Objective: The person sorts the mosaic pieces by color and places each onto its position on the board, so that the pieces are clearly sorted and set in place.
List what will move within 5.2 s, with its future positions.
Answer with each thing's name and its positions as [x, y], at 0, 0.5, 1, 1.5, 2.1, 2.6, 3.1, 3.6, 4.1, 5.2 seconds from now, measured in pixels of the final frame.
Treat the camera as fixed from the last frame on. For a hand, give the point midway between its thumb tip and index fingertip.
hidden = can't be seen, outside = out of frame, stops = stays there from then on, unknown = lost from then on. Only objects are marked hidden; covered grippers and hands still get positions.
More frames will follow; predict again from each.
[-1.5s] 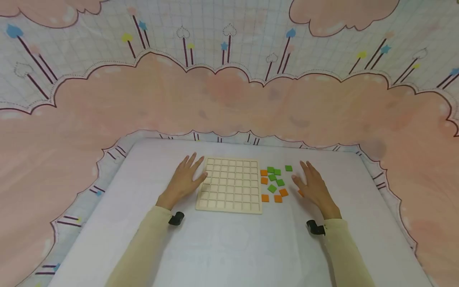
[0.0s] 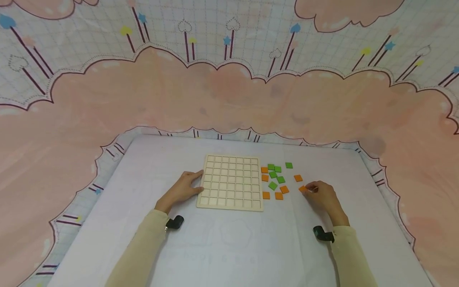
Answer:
orange square mosaic tile: [303, 189] [302, 189] [297, 185] [286, 178] [267, 171] [252, 171] [240, 171] [227, 171] [217, 173] [210, 172]
right hand: [300, 191] [300, 190] [295, 184] [282, 178] [264, 170] [249, 170] [235, 170] [223, 170] [214, 171] [206, 169]

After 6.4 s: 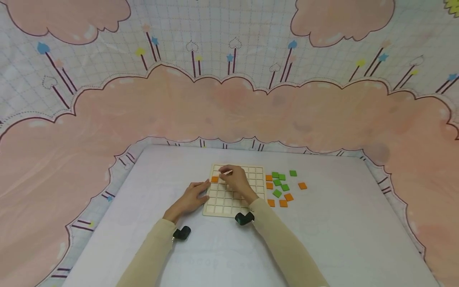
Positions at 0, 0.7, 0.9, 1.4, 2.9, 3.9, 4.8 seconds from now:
right hand: [214, 173] [224, 171] [228, 172] [241, 176] [278, 193] [280, 204] [280, 203]

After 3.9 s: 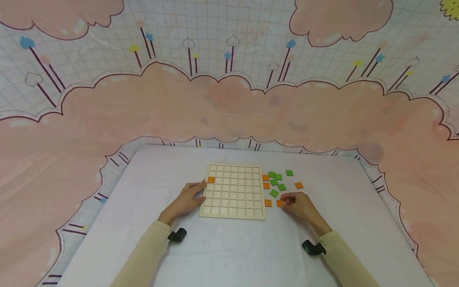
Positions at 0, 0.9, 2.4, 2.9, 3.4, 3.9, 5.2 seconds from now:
orange square mosaic tile: [280, 203] [280, 203] [257, 186] [247, 182] [236, 178] [226, 176] [219, 178]
right hand: [277, 204] [277, 203] [253, 184] [242, 180] [234, 176] [224, 175] [216, 177]

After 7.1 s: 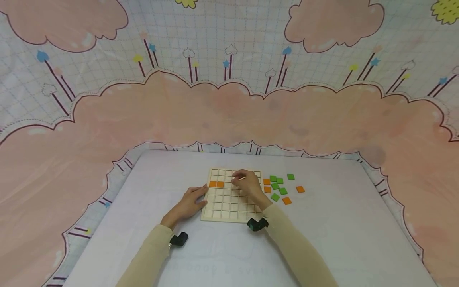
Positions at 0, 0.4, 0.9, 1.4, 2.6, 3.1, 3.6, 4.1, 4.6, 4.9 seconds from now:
right hand: [227, 179] [233, 181] [241, 184] [253, 189] [283, 194] [286, 198] [283, 200] [284, 201] [284, 198] [282, 194]

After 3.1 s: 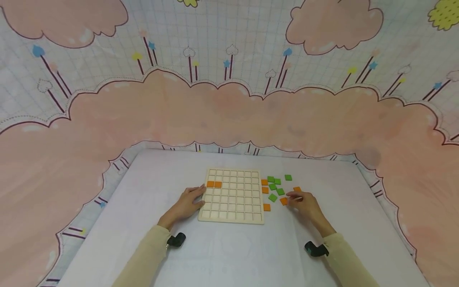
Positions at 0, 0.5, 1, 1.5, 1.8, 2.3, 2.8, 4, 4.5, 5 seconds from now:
orange square mosaic tile: [284, 201] [284, 201] [285, 202] [285, 199] [282, 195] [276, 193] [265, 191] [240, 184] [232, 182] [227, 180]
right hand: [283, 199] [281, 200] [282, 201] [282, 198] [280, 194] [273, 192] [263, 189] [238, 183] [229, 181] [224, 178]

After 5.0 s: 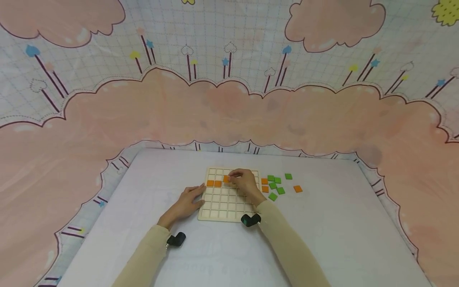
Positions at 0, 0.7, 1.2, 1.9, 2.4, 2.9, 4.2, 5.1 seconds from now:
right hand: [224, 177] [223, 180] [222, 182] [224, 178] [232, 176] [239, 177] [281, 180] [294, 185]

